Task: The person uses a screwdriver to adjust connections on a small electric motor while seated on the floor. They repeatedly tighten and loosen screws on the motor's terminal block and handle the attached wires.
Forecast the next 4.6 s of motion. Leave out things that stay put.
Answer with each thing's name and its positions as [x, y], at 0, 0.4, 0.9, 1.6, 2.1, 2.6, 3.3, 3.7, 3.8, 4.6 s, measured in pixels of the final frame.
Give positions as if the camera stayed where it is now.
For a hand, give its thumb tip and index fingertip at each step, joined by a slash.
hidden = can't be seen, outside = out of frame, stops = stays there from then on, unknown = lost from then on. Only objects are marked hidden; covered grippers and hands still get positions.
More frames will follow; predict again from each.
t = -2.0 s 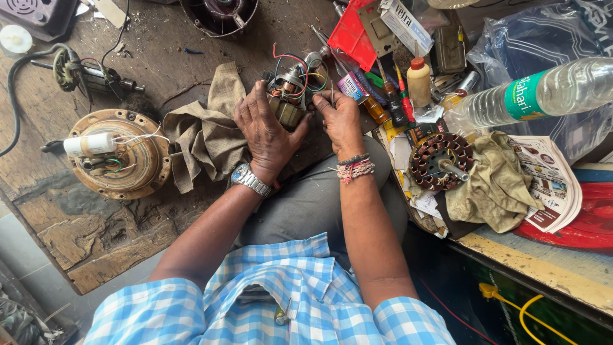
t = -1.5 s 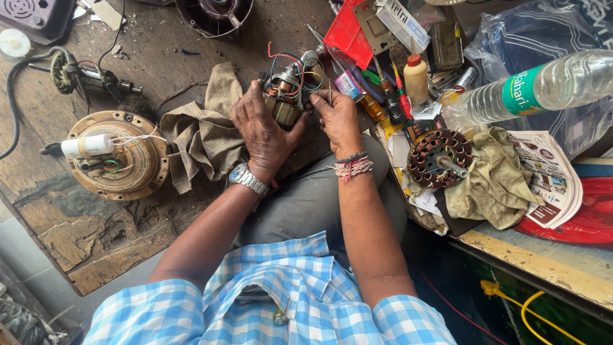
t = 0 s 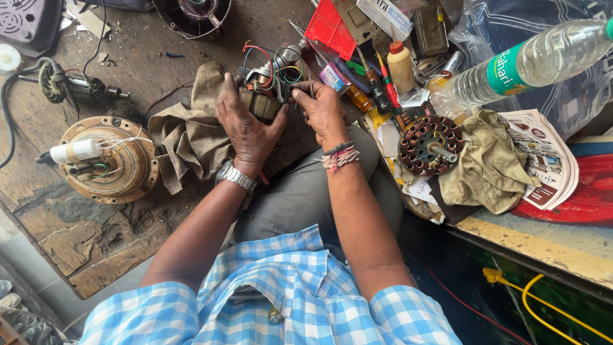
small electric motor with wires: [262, 94] [262, 94] [251, 88] [240, 88] [240, 86] [231, 88] [219, 83] [219, 82] [220, 81] [238, 90]
green-handled screwdriver: [312, 93] [310, 93] [306, 92] [303, 91] [295, 95] [288, 97] [296, 95] [298, 91] [298, 95] hidden
left hand: [284, 109]/[226, 76] [284, 108]/[225, 76] [270, 102]/[205, 61] [255, 87]/[209, 41] [252, 83]/[210, 42] [234, 83]/[204, 46] [209, 63]/[205, 43] [213, 64]/[200, 44] [213, 65]/[201, 44] [245, 89]/[207, 43]
right hand: [292, 90]/[291, 88] [292, 94]/[290, 88] [291, 97]/[285, 87] [285, 97]/[282, 88] [279, 102]/[274, 91] [274, 101]/[284, 83] [275, 90]/[278, 85] [284, 88]/[283, 78] [279, 92]/[277, 79] [289, 81]/[290, 82]

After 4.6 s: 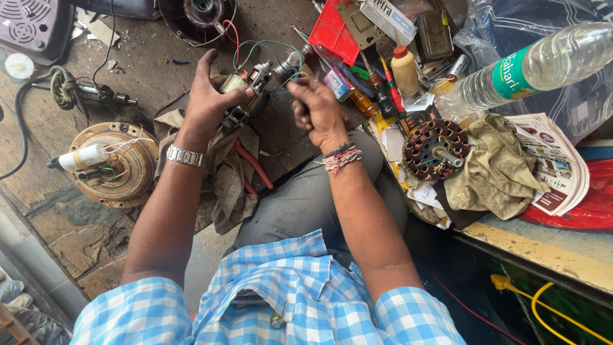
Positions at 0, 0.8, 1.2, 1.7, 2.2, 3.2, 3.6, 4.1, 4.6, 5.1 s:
small electric motor with wires: [243, 95] [245, 92] [245, 91] [247, 91] [255, 96] [256, 95] [255, 91] stops
left hand: [250, 94]/[214, 49] [252, 88]/[216, 49] [252, 85]/[216, 49] [258, 89]/[215, 45] [272, 106]/[218, 56] [273, 107]/[220, 57] [275, 101]/[207, 52] [259, 109]/[212, 82] [246, 127]/[239, 125] [246, 128]/[236, 127]
right hand: [293, 86]/[294, 87] [305, 79]/[306, 80] [334, 68]/[329, 71] [301, 78]/[301, 75] [284, 97]/[292, 82] [310, 76]/[314, 77] [321, 71]/[325, 72] [315, 72]/[319, 71] [308, 73]/[311, 74] [307, 75]/[310, 77]

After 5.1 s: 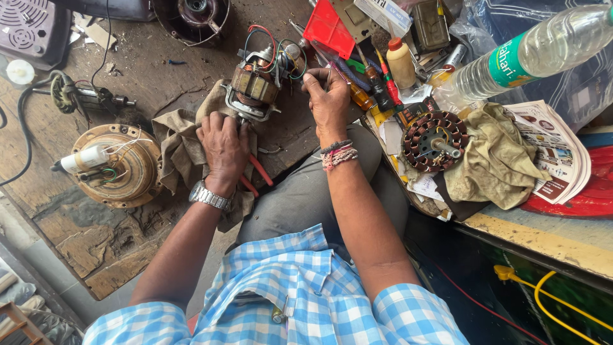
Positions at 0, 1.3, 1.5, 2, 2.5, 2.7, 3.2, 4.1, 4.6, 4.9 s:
small electric motor with wires: [255, 86] [257, 69] [279, 63] [283, 60] [284, 60] [282, 60] [273, 61] [248, 89] [262, 91] [259, 89]
green-handled screwdriver: hidden [302, 107] [297, 103] [298, 106] [295, 102] [300, 106] [305, 106] [289, 99] [311, 101] [311, 101]
left hand: [246, 126]/[236, 126] [268, 62]/[191, 33] [292, 53]/[221, 35] [299, 52]/[239, 36] [297, 53]/[243, 34] [294, 52]/[240, 32] [283, 55]/[233, 32] [269, 105]/[191, 59] [279, 105]/[216, 41] [281, 103]/[217, 38]
right hand: [305, 72]/[308, 73] [287, 103]/[301, 76] [285, 103]/[312, 65] [295, 96]/[321, 70] [300, 90]/[322, 68] [292, 93]/[321, 69] [285, 95]/[310, 70] [291, 108]/[292, 94] [277, 153]/[282, 136] [272, 154]/[275, 143]

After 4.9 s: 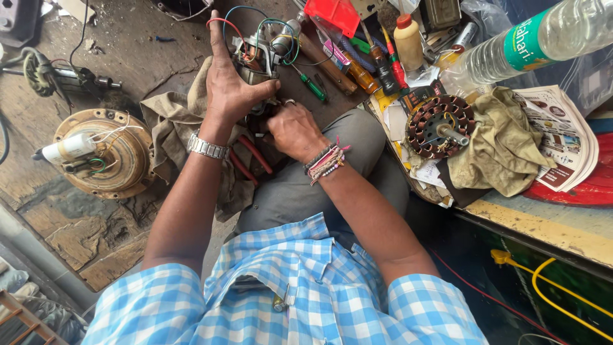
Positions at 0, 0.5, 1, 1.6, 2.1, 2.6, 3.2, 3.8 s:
small electric motor with wires: [254, 69] [260, 66] [266, 69] [272, 74] [265, 70] stops
left hand: [277, 85]/[207, 12] [285, 79]/[205, 26] [295, 82]/[219, 35] [295, 89]/[226, 43] [291, 84]/[217, 41] [289, 85]/[218, 39] stops
right hand: [268, 138]/[271, 127] [295, 89]/[296, 82] [304, 66]/[305, 61] [303, 62]/[312, 55] [311, 62]/[314, 47] [298, 66]/[302, 59] [303, 64]/[304, 56] [305, 63]/[311, 53]

